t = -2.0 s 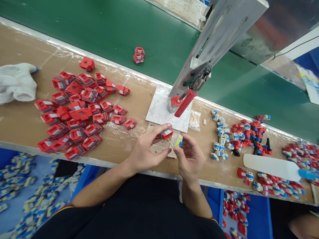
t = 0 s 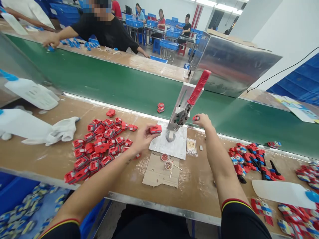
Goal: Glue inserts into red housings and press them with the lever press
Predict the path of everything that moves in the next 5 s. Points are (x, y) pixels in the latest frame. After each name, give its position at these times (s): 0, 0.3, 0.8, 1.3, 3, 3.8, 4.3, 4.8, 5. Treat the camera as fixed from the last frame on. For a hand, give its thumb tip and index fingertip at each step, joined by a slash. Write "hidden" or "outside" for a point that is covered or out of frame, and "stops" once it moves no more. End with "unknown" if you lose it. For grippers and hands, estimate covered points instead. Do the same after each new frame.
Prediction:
red toy housing with grey stripe: (156, 129) (168, 129) (172, 132) stops
red housing with fitted insert: (196, 119) (209, 133) stops
red press lever handle: (199, 87) (199, 87) (182, 145) (183, 139) (177, 134) stops
red toy housing with grey stripe: hidden hidden hidden hidden (102, 171) (152, 167) (159, 152) (160, 158) (161, 161)
wooden cotton swab: (171, 170) (171, 170) (171, 170) (171, 170) (171, 170) hidden hidden (178, 160) (172, 159)
left hand: (159, 134)/(155, 128) (167, 134)/(166, 128) (172, 137)/(172, 132) (173, 136)/(175, 132) (114, 161)/(115, 157) (151, 163)/(157, 161) (163, 158)/(161, 148) (164, 163)/(163, 155) (165, 165)/(165, 158)
right hand: (191, 117)/(194, 117) (203, 106)/(207, 103) (184, 144)/(177, 139) (180, 142)/(188, 145) (164, 139)/(162, 134) (157, 180)/(165, 158) (167, 165)/(164, 167) (180, 160)/(182, 160) (174, 157)/(177, 160)

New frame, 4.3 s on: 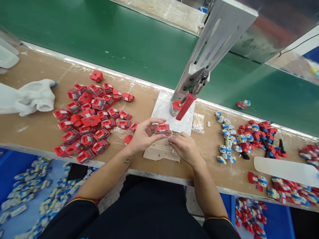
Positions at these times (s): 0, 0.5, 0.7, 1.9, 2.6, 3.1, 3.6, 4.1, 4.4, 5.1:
red toy housing with grey stripe: (162, 129) (163, 135) (164, 138) (157, 127) (158, 140) (157, 140) (151, 129) (154, 130) (168, 148) (169, 156)
white, blue and yellow insert: hidden hidden hidden hidden hidden hidden hidden (235, 141) (222, 151) (196, 161)
wooden cotton swab: hidden (186, 140) (179, 138) (173, 142) (166, 142) (169, 142) (180, 143) stops
left hand: (167, 136)/(164, 124) (168, 141)/(167, 133) (169, 143)/(169, 136) (156, 130)/(159, 116) (158, 122)/(165, 139) (157, 122)/(165, 138) (141, 114)/(158, 124) (162, 133)/(158, 125) (176, 158)/(173, 143) (178, 166)/(174, 150)
right hand: (170, 142)/(166, 144) (188, 139)/(191, 140) (182, 137)/(184, 139) (174, 141)/(171, 144) (170, 140)/(172, 140) (173, 141)/(174, 141) (180, 148)/(178, 142) (226, 135)/(227, 134) (215, 157)/(213, 145) (200, 168)/(193, 158)

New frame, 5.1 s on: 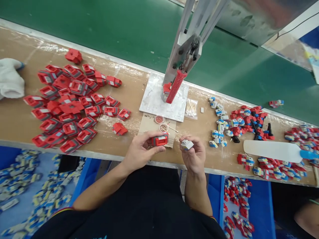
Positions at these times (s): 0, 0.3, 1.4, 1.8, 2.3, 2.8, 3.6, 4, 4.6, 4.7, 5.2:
red toy housing with grey stripe: (167, 88) (167, 88) (167, 88) (167, 88) (167, 88) (169, 87) (204, 77) (222, 92) stops
red press lever handle: (176, 87) (176, 87) (176, 87) (176, 87) (213, 65) outside outside outside hidden outside (200, 77)
red toy housing with grey stripe: (159, 140) (159, 137) (164, 147) (156, 141) (105, 114) (98, 109) (134, 83) (156, 78) (169, 86) stops
white, blue and yellow insert: (186, 144) (176, 146) (165, 158) (159, 153) (106, 124) (110, 118) hidden hidden hidden hidden hidden
left hand: (168, 149)/(164, 135) (166, 154)/(164, 131) (165, 168)/(170, 146) (157, 163)/(157, 132) (99, 123)/(108, 109) (105, 123)/(96, 106) (143, 94)/(133, 84) (162, 91)/(158, 77) (171, 96)/(172, 83) (173, 96)/(173, 83) (174, 95)/(174, 85)
right hand: (190, 149)/(184, 141) (179, 149)/(178, 144) (169, 169)/(169, 136) (174, 156)/(172, 133) (238, 108)/(198, 87) (169, 95)/(176, 88) (200, 82)/(201, 75) outside unknown

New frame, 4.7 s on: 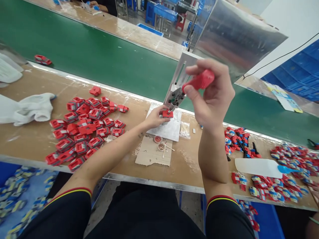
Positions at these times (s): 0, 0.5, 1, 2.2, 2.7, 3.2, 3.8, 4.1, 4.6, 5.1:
red press lever handle: (199, 81) (185, 112) (170, 115) stops
wooden cotton swab: (169, 148) (169, 148) (169, 148) (169, 148) (165, 147) (171, 146) (164, 153) (160, 153) (157, 154) (156, 154)
red toy housing with grey stripe: hidden hidden hidden (122, 148) (126, 145) (140, 147) (145, 153) (144, 154) stops
left hand: (170, 120)/(169, 111) (170, 119)/(170, 112) (170, 119)/(170, 112) (126, 148)/(127, 143) (126, 152)/(126, 142) (140, 148)/(144, 141) (150, 156)/(147, 149) (149, 157)/(148, 150) stops
right hand: (185, 85)/(191, 62) (176, 112)/(170, 109) (180, 123)/(177, 120) (168, 157)/(170, 152) (162, 148)/(159, 150) (170, 144)/(175, 145) (164, 151)/(166, 148) (159, 151)/(160, 150) (155, 154)/(155, 150) (157, 156)/(156, 152)

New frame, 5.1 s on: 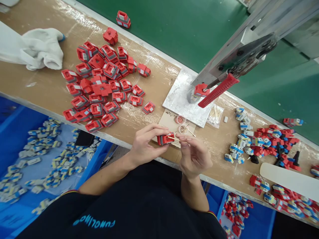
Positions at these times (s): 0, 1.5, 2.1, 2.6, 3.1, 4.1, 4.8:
wooden cotton swab: (178, 139) (178, 139) (169, 140) (175, 140) (178, 139) hidden (191, 132)
red toy housing with grey stripe: (165, 139) (160, 137) (161, 139) (160, 137) (158, 136) (186, 140) (230, 152)
left hand: (169, 140)/(172, 134) (160, 116)/(168, 136) (161, 117)/(169, 139) (158, 115)/(167, 135) (156, 114)/(164, 134) (193, 113)/(190, 128) (172, 48)/(174, 40)
right hand: (182, 143)/(184, 140) (185, 140)/(186, 141) (173, 143)/(172, 142) (177, 143)/(174, 142) (187, 141)/(185, 140) (184, 143)/(194, 129) (226, 157)/(244, 152)

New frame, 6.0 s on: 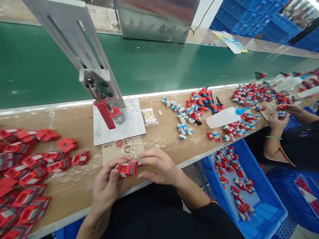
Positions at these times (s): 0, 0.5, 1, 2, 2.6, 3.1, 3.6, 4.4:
red toy housing with grey stripe: (128, 169) (128, 166) (121, 171) (121, 171) (118, 173) (120, 183) (113, 192) (20, 169)
white, blue and yellow insert: (182, 137) (178, 138) (127, 172) (111, 180) (104, 187) (101, 202) (87, 219) outside
left hand: (121, 169)/(129, 163) (131, 172)/(128, 159) (129, 177)/(120, 170) (126, 177)/(124, 164) (129, 185)/(117, 167) (132, 199)/(115, 174) (125, 216)/(110, 189) (33, 184)/(6, 173)
right hand: (140, 173)/(140, 160) (177, 141)/(176, 135) (140, 178)/(143, 164) (135, 173)/(125, 170) (130, 191)/(124, 165) (130, 207)/(118, 172) (123, 221)/(113, 179) unknown

